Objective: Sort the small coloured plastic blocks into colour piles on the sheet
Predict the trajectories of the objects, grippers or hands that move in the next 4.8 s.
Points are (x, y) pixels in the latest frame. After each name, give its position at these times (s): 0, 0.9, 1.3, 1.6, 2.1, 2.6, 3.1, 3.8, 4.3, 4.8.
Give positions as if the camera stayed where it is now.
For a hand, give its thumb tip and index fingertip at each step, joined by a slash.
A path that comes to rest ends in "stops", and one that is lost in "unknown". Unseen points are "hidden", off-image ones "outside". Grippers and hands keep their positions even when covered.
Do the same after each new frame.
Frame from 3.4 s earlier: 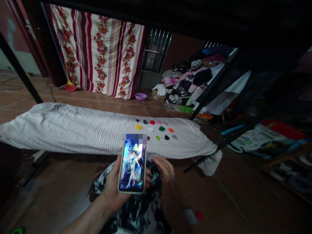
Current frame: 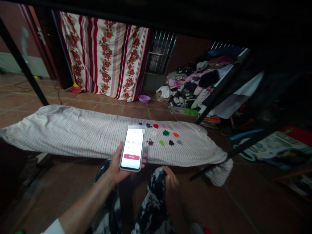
smartphone: (133, 149) (120, 143) (119, 138) (121, 137) (123, 135) stops
left hand: (124, 143)/(141, 146) (113, 141)/(125, 140) (112, 137)/(124, 136) (113, 135)/(126, 135) (115, 132)/(126, 132) (117, 133)/(127, 133) (119, 130)/(128, 130) (119, 132)/(128, 133) (118, 131)/(126, 132) (117, 131)/(125, 132)
right hand: (169, 177)/(163, 169) (165, 185)/(161, 176) (164, 181)/(159, 174) (165, 180)/(158, 174) (165, 182)/(159, 178) (165, 181)/(158, 178) (153, 167)/(150, 162) (136, 142)/(133, 139) (136, 143)/(134, 139) (139, 145)/(137, 139)

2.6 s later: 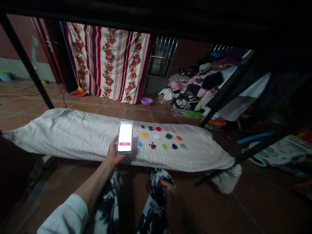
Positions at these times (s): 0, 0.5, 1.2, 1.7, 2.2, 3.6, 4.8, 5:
right hand: (169, 188)/(161, 184) (156, 172)/(153, 167) (138, 146)/(135, 142) (138, 146)/(137, 143) (141, 149)/(139, 143) (143, 148)/(140, 144) (141, 147)/(138, 143) (141, 147)/(138, 143)

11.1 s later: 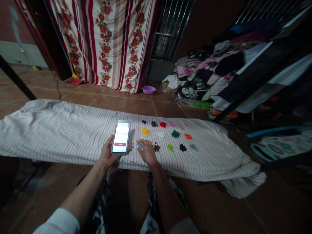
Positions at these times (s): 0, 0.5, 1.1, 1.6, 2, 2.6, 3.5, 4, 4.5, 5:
smartphone: (120, 138) (119, 138) (118, 137) (116, 137) (116, 137) (116, 138) (114, 139) stops
left hand: (114, 136)/(125, 136) (114, 136)/(123, 136) (112, 135)/(122, 136) (110, 135)/(120, 137) (109, 135)/(121, 138) (108, 135)/(120, 138) (105, 140)/(108, 141) (102, 139)/(107, 140) unknown
right hand: (138, 148)/(136, 142) (138, 148)/(136, 142) (139, 148)/(136, 141) (139, 148)/(137, 141) (139, 148)/(137, 142) (139, 148)/(137, 142) (139, 148)/(137, 142) (146, 146)/(144, 140) (159, 148)/(155, 144) (155, 151)/(156, 143)

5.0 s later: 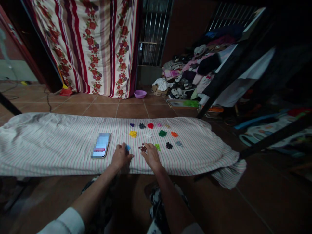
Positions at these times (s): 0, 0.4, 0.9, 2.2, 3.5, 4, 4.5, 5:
left hand: (132, 155)/(126, 145) (134, 151)/(132, 148) (137, 149)/(134, 147) (132, 149)/(134, 145) (131, 147)/(130, 148) (142, 156)/(140, 147) (145, 154)/(145, 147) (148, 155)/(147, 148)
right hand: (143, 152)/(143, 144) (140, 151)/(140, 145) (141, 152)/(140, 145) (144, 154)/(141, 147) (158, 146)/(156, 142) (156, 150)/(155, 143) (154, 150)/(153, 143) (153, 149)/(152, 145)

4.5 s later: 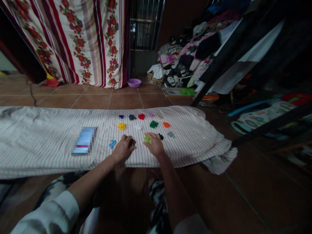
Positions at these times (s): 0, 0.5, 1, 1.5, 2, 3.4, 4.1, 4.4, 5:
left hand: (134, 147)/(134, 139) (137, 148)/(137, 140) (125, 135)/(127, 132) (122, 132)/(119, 126) (125, 132)/(119, 124) (125, 124)/(124, 124) stops
right hand: (144, 142)/(144, 135) (144, 141)/(142, 137) (138, 139)/(136, 134) (135, 144)/(133, 139) (136, 147)/(133, 139) (130, 143)/(130, 142) (131, 142)/(130, 142) (131, 142)/(130, 142) (129, 143)/(129, 142)

